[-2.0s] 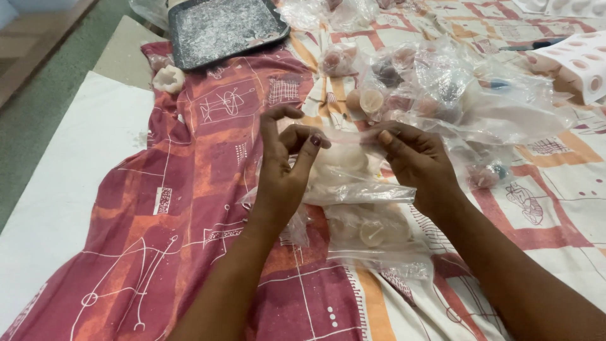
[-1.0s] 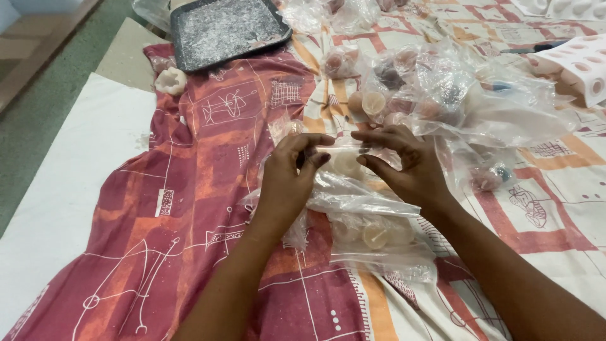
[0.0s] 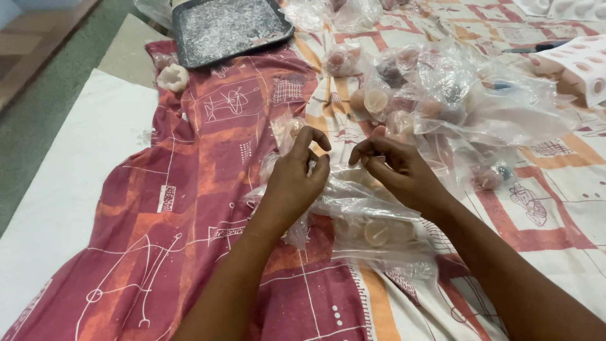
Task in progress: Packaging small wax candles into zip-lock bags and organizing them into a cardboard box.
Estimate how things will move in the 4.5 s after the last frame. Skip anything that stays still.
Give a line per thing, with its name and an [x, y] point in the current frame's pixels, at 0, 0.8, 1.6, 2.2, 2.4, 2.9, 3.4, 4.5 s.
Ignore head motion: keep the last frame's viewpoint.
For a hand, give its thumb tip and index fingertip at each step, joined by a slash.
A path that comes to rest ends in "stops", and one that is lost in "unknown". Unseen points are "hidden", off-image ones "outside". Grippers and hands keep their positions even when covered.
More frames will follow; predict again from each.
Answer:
zip-lock bag of white candles: [345, 176] [363, 175] [323, 180] outside outside outside outside outside
left hand: [326, 160]/[322, 146] [328, 180]/[345, 143] [295, 137]/[300, 130] outside outside outside outside outside
right hand: [366, 162]/[355, 161] [389, 131]/[383, 125] [365, 159]/[369, 156] [300, 215]/[291, 194] outside/[148, 326] outside outside outside

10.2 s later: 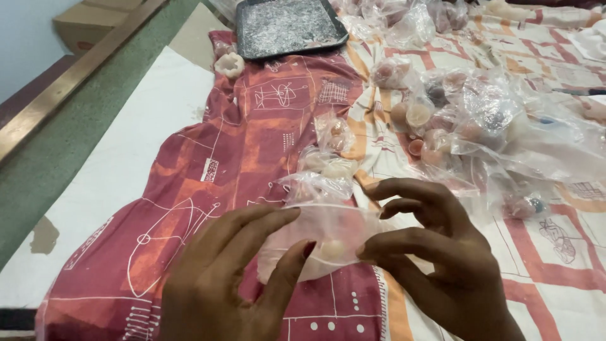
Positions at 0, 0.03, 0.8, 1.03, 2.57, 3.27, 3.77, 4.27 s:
zip-lock bag of cream and pink candles: [324, 240] [323, 239] [320, 240] [319, 235] [301, 241] [308, 244] [301, 249] [310, 238]
small red candle: [416, 148] [416, 148] [418, 142] [419, 139] hidden [304, 249] [305, 259] [306, 271]
small pale pink candle: hidden hidden hidden hidden hidden [388, 114] [314, 227] hidden
left hand: [306, 253]/[288, 210] [309, 256]/[291, 212] [309, 265]/[307, 250] [309, 266]/[309, 251] [303, 308]/[255, 270] [307, 278]/[250, 245] stops
right hand: [373, 255]/[377, 240] [371, 254]/[372, 239] [414, 146]/[410, 120] [404, 142]/[406, 125] [482, 150]/[466, 146] [393, 126]/[391, 110] [332, 242]/[319, 215] [345, 199]/[368, 195]

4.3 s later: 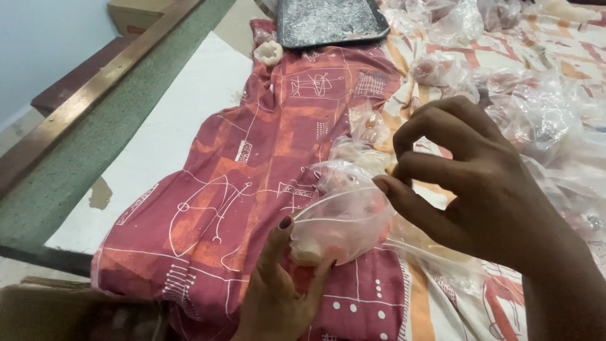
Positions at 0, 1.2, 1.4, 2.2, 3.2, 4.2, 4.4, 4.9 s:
zip-lock bag of cream and pink candles: [341, 223] [348, 238] [348, 241] [351, 246] [353, 241] [357, 238] stops
left hand: [330, 266]/[285, 223] [327, 231]/[326, 219] [327, 231]/[325, 221] [349, 239]/[346, 224] [352, 230]/[348, 212] [354, 223]/[353, 208] [355, 223]/[354, 211] [360, 227]/[355, 213]
right hand: [382, 186]/[407, 184] [379, 220]/[375, 211] [380, 224]/[378, 215] [369, 233]/[372, 226] [373, 227]/[374, 219] [380, 218]/[377, 203] [384, 224]/[387, 212] [381, 225]/[381, 213]

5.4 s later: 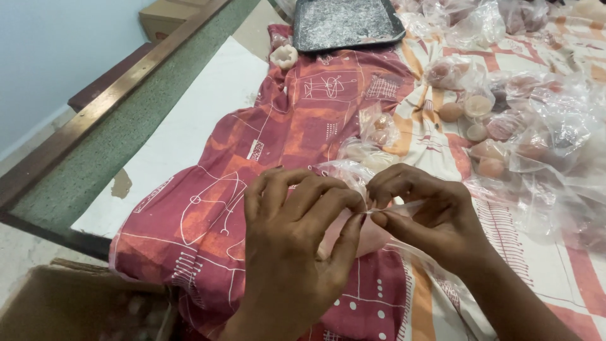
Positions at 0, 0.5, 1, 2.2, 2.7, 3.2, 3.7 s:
zip-lock bag of cream and pink candles: [358, 233] [359, 232] [364, 242] [355, 234] [347, 231] [343, 230] [339, 230]
left hand: [358, 219]/[355, 204] [341, 218]/[337, 204] [356, 227]/[352, 213] [311, 221]/[297, 214] [304, 213]/[291, 203] [283, 210]/[297, 205] [298, 226]/[303, 205]
right hand: [379, 219]/[380, 211] [387, 214]/[391, 197] [385, 224]/[391, 210] [399, 215]/[406, 201] [409, 205]/[408, 191] [417, 204]/[401, 203] [392, 219]/[374, 193]

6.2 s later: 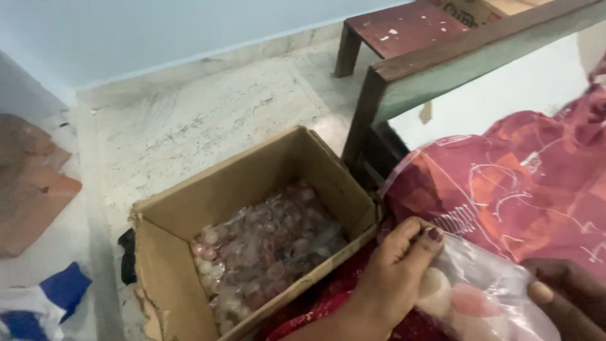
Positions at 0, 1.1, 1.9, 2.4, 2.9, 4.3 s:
zip-lock bag of cream and pink candles: [469, 296] [244, 211] [297, 238] hidden hidden hidden
small red candle: [470, 301] [237, 208] hidden hidden hidden hidden
left hand: [437, 238]/[440, 247] [239, 212]/[231, 173] [291, 265]/[289, 242] unknown

